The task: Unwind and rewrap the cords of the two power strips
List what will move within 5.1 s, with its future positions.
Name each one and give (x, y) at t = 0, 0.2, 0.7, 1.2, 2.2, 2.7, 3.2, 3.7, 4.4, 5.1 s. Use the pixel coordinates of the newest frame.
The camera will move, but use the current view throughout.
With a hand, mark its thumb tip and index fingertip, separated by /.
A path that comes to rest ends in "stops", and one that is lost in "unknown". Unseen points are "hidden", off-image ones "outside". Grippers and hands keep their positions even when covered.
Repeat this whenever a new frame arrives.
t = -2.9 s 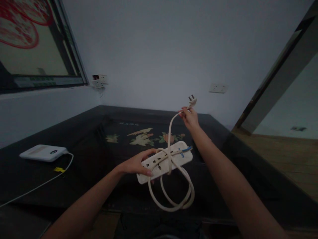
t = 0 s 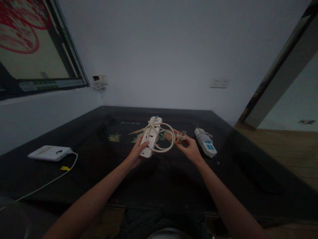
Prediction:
white power strip with cream cord: (151, 137) (152, 138) (151, 139) (151, 137) (157, 142) (156, 140) (157, 139) (158, 142) stops
left hand: (150, 142)/(149, 136) (151, 142)/(149, 136) (154, 146)/(150, 137) (151, 143)/(148, 137) (156, 150)/(154, 140) (154, 146)/(155, 139) (155, 147)/(153, 138) (158, 152)/(157, 141) (156, 152)/(157, 144) (155, 153)/(156, 144)
right hand: (175, 142)/(173, 138) (175, 142)/(173, 139) (172, 143)/(170, 138) (170, 144)/(169, 137) (166, 152)/(164, 147) (174, 143)/(170, 143) (174, 146)/(171, 146) (175, 147)/(173, 146) unknown

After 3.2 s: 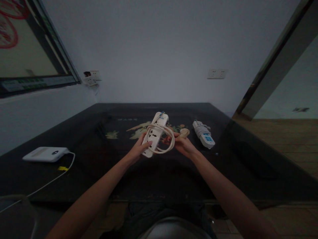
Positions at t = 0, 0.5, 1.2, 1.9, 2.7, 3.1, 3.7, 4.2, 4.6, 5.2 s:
white power strip with cream cord: (155, 134) (156, 136) (157, 139) (157, 139) (154, 136) (153, 134) (155, 137) (156, 138) (156, 140) (157, 141)
left hand: (153, 142)/(151, 134) (156, 146)/(155, 136) (155, 147)/(156, 139) (154, 147)/(154, 139) (153, 143)/(151, 134) (152, 142)/(148, 132) (156, 145)/(150, 131) (155, 144)/(152, 135) (156, 145)/(154, 136) (156, 144)/(154, 141)

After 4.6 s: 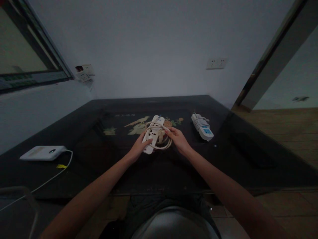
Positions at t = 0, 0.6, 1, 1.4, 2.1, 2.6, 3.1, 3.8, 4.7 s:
white power strip with cream cord: (154, 134) (154, 135) (148, 129) (151, 130) (151, 132) (155, 135) (159, 141) (161, 149) (121, 129)
left hand: (153, 139)/(151, 131) (153, 139)/(152, 135) (149, 135)/(145, 129) (151, 137)/(145, 128) (151, 137)/(146, 129) (153, 140)/(150, 129) (157, 146)/(154, 135) (160, 148)/(160, 140) (120, 128)/(120, 128)
right hand: (164, 130)/(163, 131) (169, 128)/(173, 127) (161, 136)/(168, 137) (163, 135)/(168, 138) (168, 130)/(169, 128) (181, 117)/(178, 125) (176, 121)/(176, 128) (171, 125)/(167, 125) (167, 134)/(166, 134)

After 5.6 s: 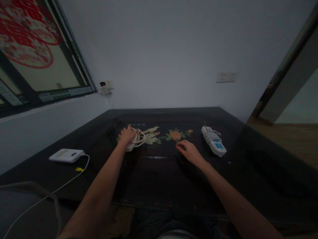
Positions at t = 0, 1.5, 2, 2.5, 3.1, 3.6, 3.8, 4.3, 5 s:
left hand: (139, 131)/(131, 127) (143, 132)/(142, 128) (147, 141)/(143, 133) (140, 146)/(139, 136) (136, 144)/(132, 141) (134, 144)/(131, 141) (134, 143)/(131, 141) stops

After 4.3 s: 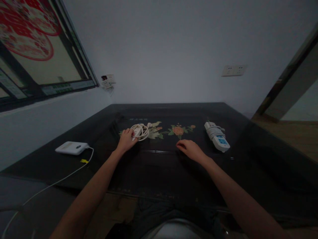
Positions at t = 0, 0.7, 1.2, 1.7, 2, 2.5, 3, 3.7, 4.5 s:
white and blue power strip with grey cord: (217, 137) (217, 137) (217, 136) (215, 136) (209, 134) (175, 136) (172, 145) (171, 146) (184, 130)
left hand: (136, 138)/(135, 136) (134, 138)/(132, 136) (139, 138)/(139, 128) (173, 143)/(177, 140) (170, 143)/(174, 142) (164, 130)/(160, 122) (170, 137)/(167, 137) (163, 132)/(164, 136) (170, 134)/(172, 136)
right hand: (178, 146)/(176, 147) (178, 147)/(176, 148) (216, 127)/(217, 122) (211, 140)/(219, 130) (209, 139)/(213, 128) (184, 147)/(176, 133) (181, 150)/(169, 144) (181, 151)/(167, 144) (188, 142)/(189, 123)

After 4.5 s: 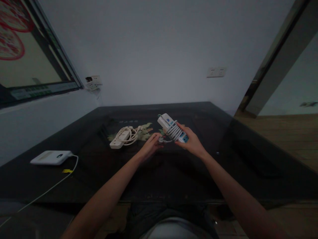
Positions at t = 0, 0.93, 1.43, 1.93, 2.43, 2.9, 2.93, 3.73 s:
white and blue power strip with grey cord: (173, 129) (175, 152) (192, 121) (193, 154) (192, 126) (201, 117) (198, 118) (173, 147)
left hand: (159, 135)/(161, 137) (151, 130)/(152, 135) (164, 143)/(164, 145) unknown
right hand: (177, 141)/(177, 123) (190, 162)/(174, 140) (196, 130)/(196, 114) (221, 170)/(192, 136) (193, 132)/(196, 117) (208, 134)/(206, 108) (208, 136)/(204, 110) (192, 161)/(175, 134)

